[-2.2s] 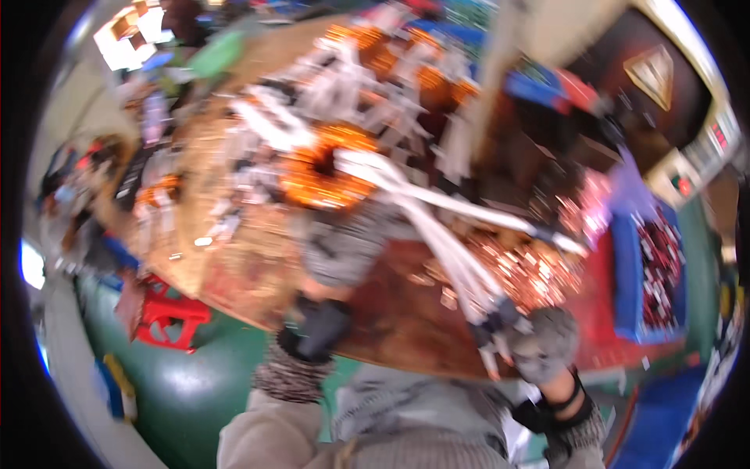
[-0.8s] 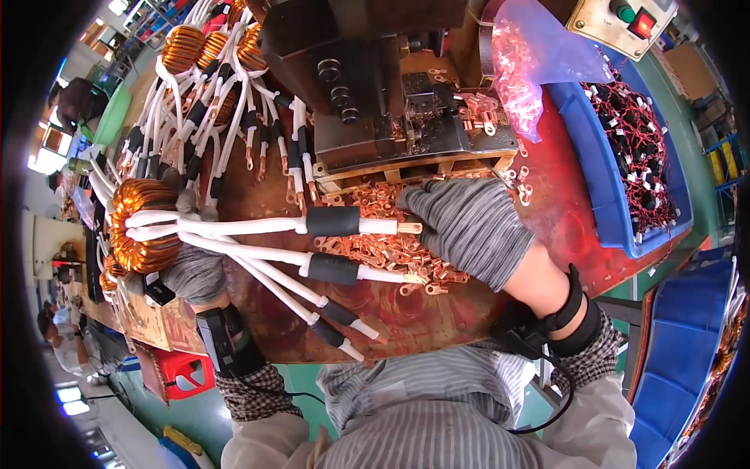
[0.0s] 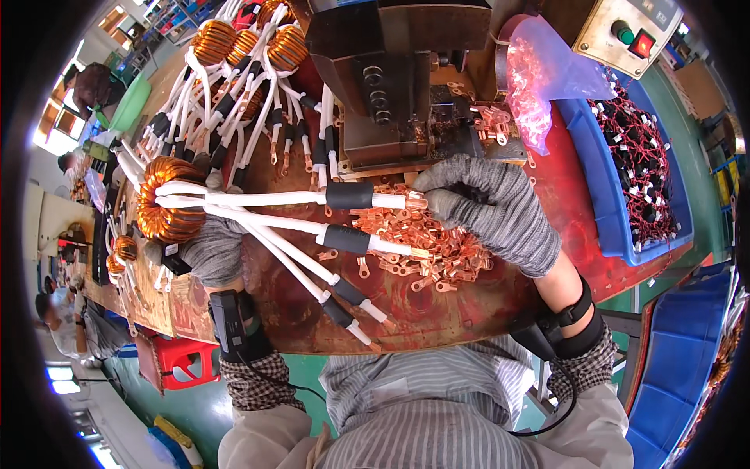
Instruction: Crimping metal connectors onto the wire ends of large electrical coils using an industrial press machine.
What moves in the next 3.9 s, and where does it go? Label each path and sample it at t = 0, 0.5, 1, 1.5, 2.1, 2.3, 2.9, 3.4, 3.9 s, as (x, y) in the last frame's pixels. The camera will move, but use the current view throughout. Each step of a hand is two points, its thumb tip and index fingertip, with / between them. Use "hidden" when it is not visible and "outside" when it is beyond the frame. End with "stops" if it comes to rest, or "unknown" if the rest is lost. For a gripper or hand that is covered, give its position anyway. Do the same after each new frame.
copper toroidal coil with white leads: (171, 199) (180, 194) (214, 175) (193, 174) (191, 195) (180, 178) (191, 174) (196, 172) (198, 173)
copper ring terminal: (417, 197) (429, 200) hidden hidden hidden (439, 146) (421, 127) (422, 117) (421, 116)
left hand: (175, 206)/(163, 188) (159, 244)/(166, 185) (198, 219)/(216, 164) (179, 234)/(227, 146) (187, 223)/(204, 184) (164, 227)/(188, 176) (157, 223)/(198, 161) (155, 222)/(192, 160) (156, 221)/(184, 165)
right hand: (436, 201)/(427, 186) (448, 200)/(433, 186) (499, 196)/(492, 177) (486, 128)/(480, 112) (468, 154)/(462, 135) (458, 140)/(451, 132) (451, 118)/(440, 111) (441, 116)/(440, 111) (442, 114)/(441, 108)

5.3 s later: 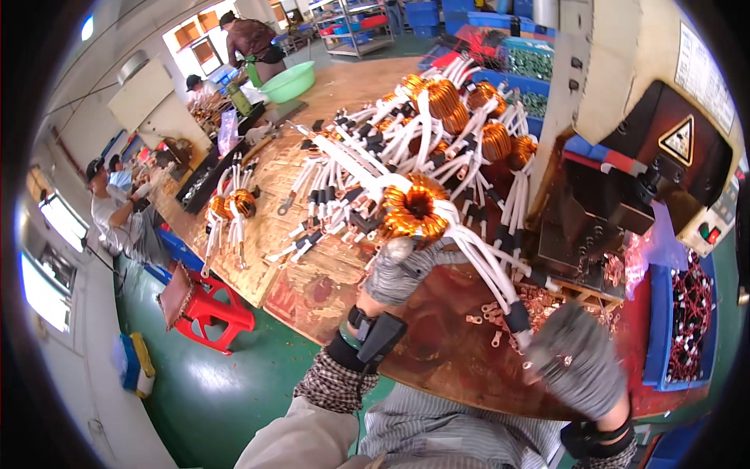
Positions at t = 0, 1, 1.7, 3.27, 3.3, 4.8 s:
copper toroidal coil with white leads: (416, 209) (389, 224) (354, 206) (380, 211) (380, 211) hidden
copper ring terminal: hidden (502, 407) (504, 354) (514, 356) (514, 356) hidden
left hand: (400, 243)/(438, 207) (357, 220)/(385, 199) (318, 240)/(374, 190) (338, 242)/(402, 198) (337, 241)/(401, 197) unknown
right hand: (534, 354)/(541, 344) (565, 295)/(571, 296) (557, 323)/(554, 306) (582, 296)/(577, 284) (582, 296)/(577, 283) (589, 250)/(589, 244)

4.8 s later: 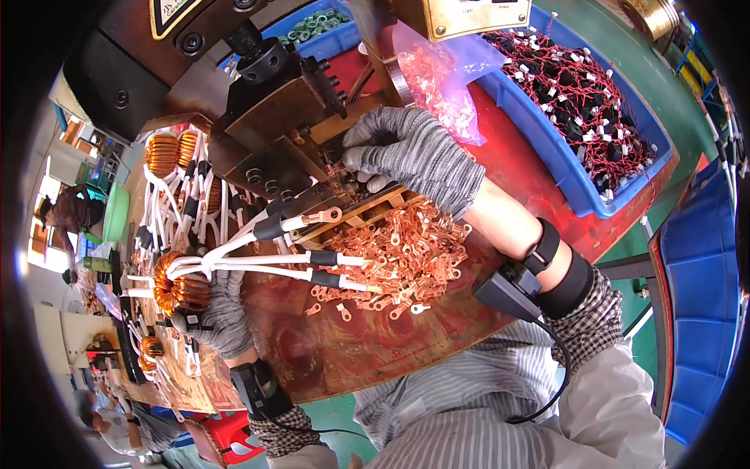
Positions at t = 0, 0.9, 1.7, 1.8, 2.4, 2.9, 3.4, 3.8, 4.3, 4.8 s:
copper toroidal coil with white leads: hidden (181, 283) (164, 329) (160, 346) (157, 341) (156, 352) (157, 341) stops
copper ring terminal: hidden (324, 213) (423, 357) (412, 400) (427, 323) (403, 400) (415, 395) (385, 404) (370, 407) (379, 405)
copper ring terminal: hidden hidden (369, 426) (362, 443) (386, 400) (371, 435) (368, 434) (357, 434) stops
copper ring terminal: hidden hidden hidden hidden hidden hidden hidden hidden (355, 230) (342, 249)
right hand: (349, 160)/(350, 151) (387, 109)/(383, 116) (340, 332)/(330, 302) (333, 305)/(322, 266) (368, 326)/(388, 310) (355, 304)/(363, 295) (361, 235)/(385, 219) (383, 266)/(380, 252) (381, 233)/(376, 228) (356, 247)/(342, 236)

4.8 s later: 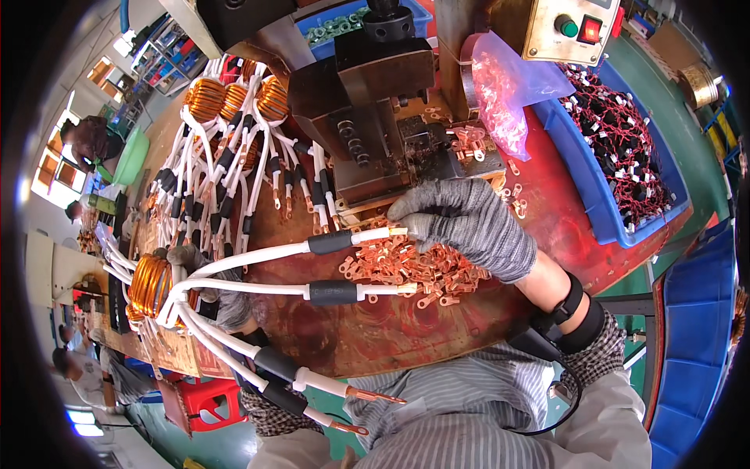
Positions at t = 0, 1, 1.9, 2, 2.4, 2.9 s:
copper toroidal coil with white leads: (155, 288) (156, 288) (174, 270) (175, 265) (178, 262) (171, 266)
copper ring terminal: (376, 396) (382, 376) (406, 259) (402, 249) (382, 241) (379, 242)
copper ring terminal: (348, 428) (356, 420) (383, 335) (383, 329) (369, 323) (367, 323)
copper ring terminal: (395, 226) (401, 221) (409, 167) (406, 160) (402, 150) (386, 154)
left hand: (183, 287)/(178, 268) (186, 275)/(178, 260) (175, 314)/(194, 253) (172, 312)/(191, 255) (166, 313)/(191, 252) (164, 311)/(187, 253)
right hand: (411, 227)/(396, 214) (415, 217)/(400, 207) (426, 157)/(421, 148) (423, 152)/(418, 143) (415, 142)/(411, 136) (433, 130)/(434, 129)

